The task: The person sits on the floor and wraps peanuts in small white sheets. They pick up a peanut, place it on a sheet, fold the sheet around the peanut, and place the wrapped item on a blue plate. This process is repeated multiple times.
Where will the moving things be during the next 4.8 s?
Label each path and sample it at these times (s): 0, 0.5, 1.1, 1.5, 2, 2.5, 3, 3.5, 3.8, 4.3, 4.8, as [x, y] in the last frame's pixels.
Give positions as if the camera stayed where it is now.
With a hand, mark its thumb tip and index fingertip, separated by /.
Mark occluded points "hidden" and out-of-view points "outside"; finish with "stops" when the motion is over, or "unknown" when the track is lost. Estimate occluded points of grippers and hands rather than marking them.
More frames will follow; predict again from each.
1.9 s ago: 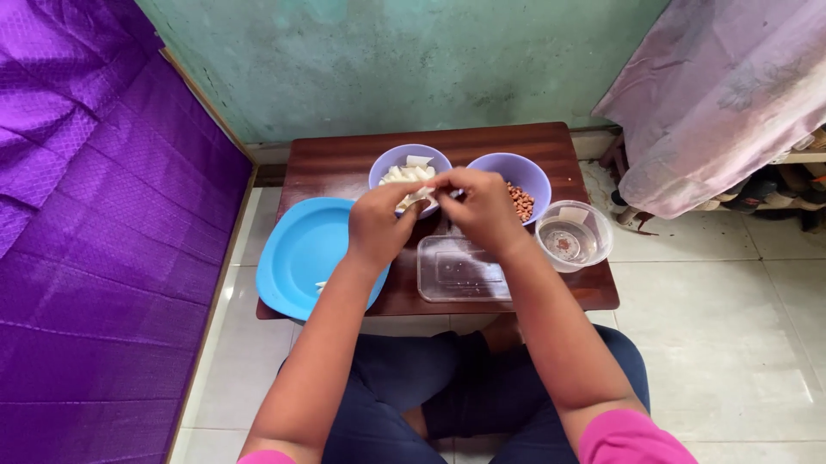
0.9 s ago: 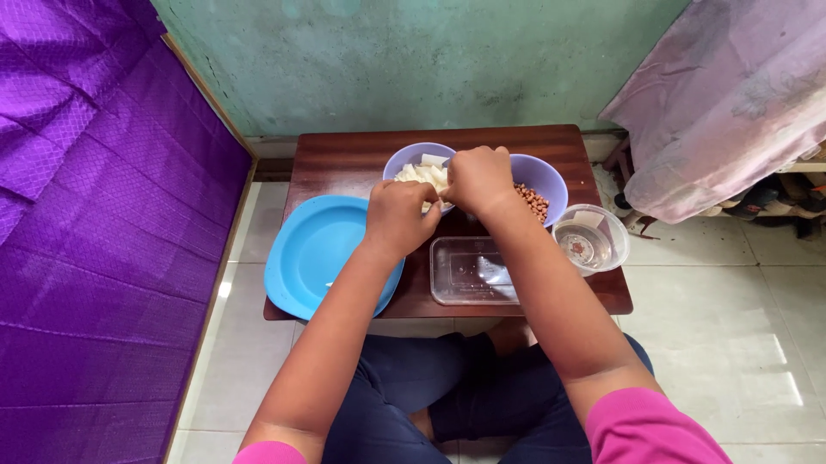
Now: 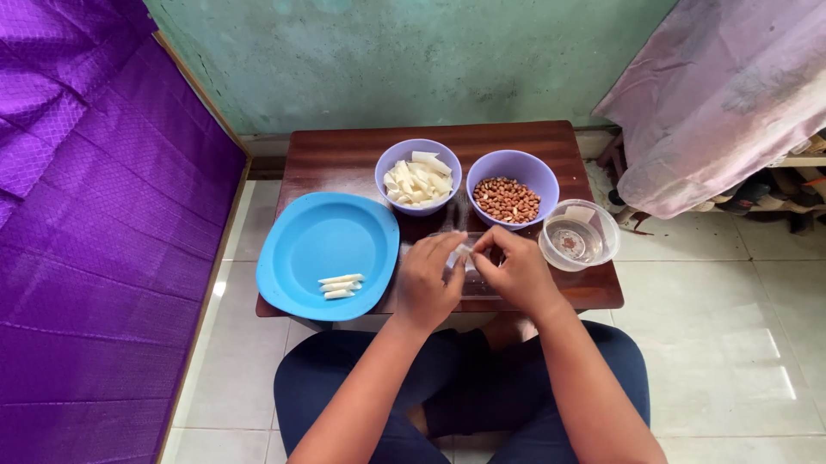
small white wrapper sheet: [463, 251] [471, 271] [473, 281] [466, 277] [470, 276] [469, 274] [468, 274] [469, 274] [469, 274] [469, 273] [476, 271]
left hand: [461, 257]/[469, 233] [460, 272]/[465, 279] [468, 284]/[475, 262] [476, 294]/[473, 261] [482, 293]/[482, 260] [481, 291]/[480, 259] [480, 291]/[481, 258] [479, 291]/[480, 259] [479, 289]/[480, 258] [481, 291]/[482, 259] [471, 277]/[473, 257]
right hand: [476, 260]/[477, 254] [483, 272]/[479, 271] [482, 277]/[477, 271] [478, 280]/[475, 269] [482, 280]/[479, 272] [484, 279]/[478, 271] [484, 278]/[478, 272] [484, 280]/[478, 273] [484, 279]/[479, 273] [484, 277]/[478, 268] [483, 275]/[479, 266]

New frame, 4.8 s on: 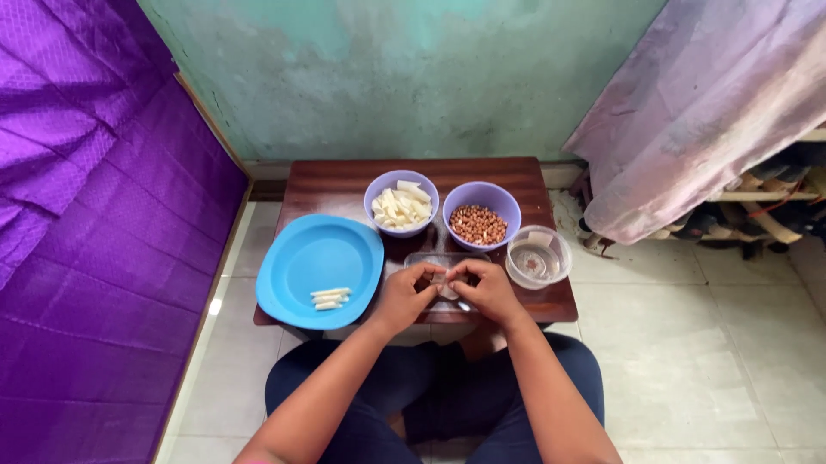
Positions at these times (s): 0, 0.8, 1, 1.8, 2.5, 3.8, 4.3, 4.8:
left hand: [441, 291]/[443, 274] [427, 280]/[432, 277] [431, 285]/[439, 276] [436, 295]/[441, 278] [437, 295]/[435, 264] [437, 289]/[436, 273] stops
right hand: [451, 290]/[447, 282] [454, 285]/[448, 279] [453, 287]/[447, 278] [450, 290]/[443, 271] [443, 292]/[442, 257] [450, 291]/[446, 248] [450, 290]/[447, 251] [451, 288]/[448, 255]

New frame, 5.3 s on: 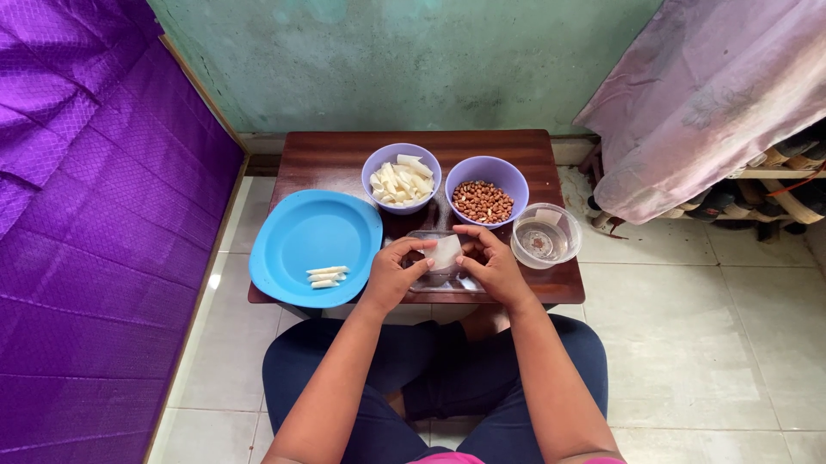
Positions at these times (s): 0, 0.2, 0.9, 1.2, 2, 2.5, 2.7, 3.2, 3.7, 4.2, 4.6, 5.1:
left hand: [433, 264]/[434, 244] [436, 264]/[436, 245] [444, 266]/[443, 248] [435, 261]/[441, 253] [445, 267]/[447, 254] [468, 217]/[481, 208] [470, 195]/[472, 190] [477, 195]/[477, 195] [456, 248]/[464, 232] [442, 259]/[439, 251] [443, 261]/[436, 242] [442, 263]/[440, 250]
right hand: [457, 261]/[455, 229] [457, 261]/[454, 236] [448, 269]/[449, 242] [458, 266]/[450, 242] [461, 262]/[455, 258] [498, 203]/[494, 195] [488, 195]/[482, 186] [495, 192]/[480, 178] [466, 242]/[459, 231] [457, 258]/[452, 252] stops

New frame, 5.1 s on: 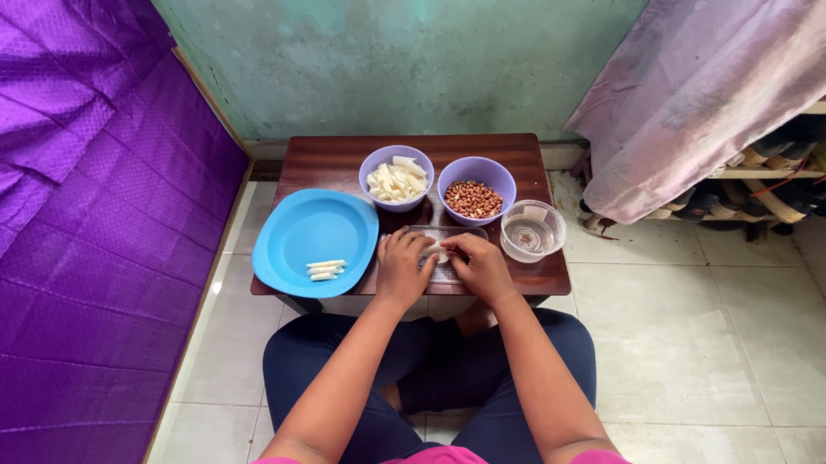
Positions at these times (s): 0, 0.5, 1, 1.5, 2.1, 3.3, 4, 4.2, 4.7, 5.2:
left hand: [435, 257]/[433, 245] [427, 253]/[429, 252] [433, 238]/[433, 220] [435, 236]/[434, 224] [432, 232]/[429, 230] [434, 233]/[435, 225] [431, 233]/[428, 217] stops
right hand: [447, 256]/[443, 250] [459, 235]/[449, 236] [445, 218]/[436, 219] [441, 219]/[436, 219] [440, 223]/[435, 222] [439, 223]/[438, 220] [440, 220]/[439, 217] [440, 220]/[439, 217] [439, 223]/[437, 222] [440, 225]/[439, 224]

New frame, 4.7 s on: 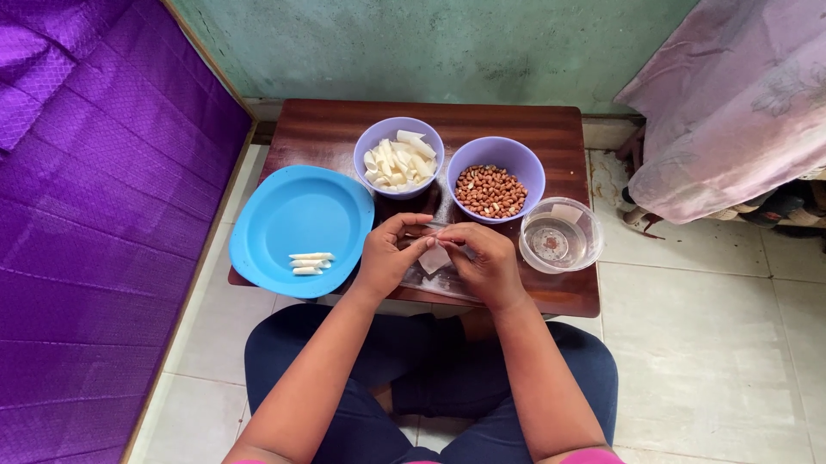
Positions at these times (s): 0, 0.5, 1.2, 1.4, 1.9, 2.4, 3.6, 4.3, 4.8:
right hand: [439, 239]/[436, 239] [440, 242]/[438, 242] [439, 241]/[438, 235] [438, 240]/[438, 225] [440, 239]/[439, 228] [440, 236]/[441, 228] [436, 243]/[438, 236] [436, 243]/[437, 229] [439, 243]/[438, 220]

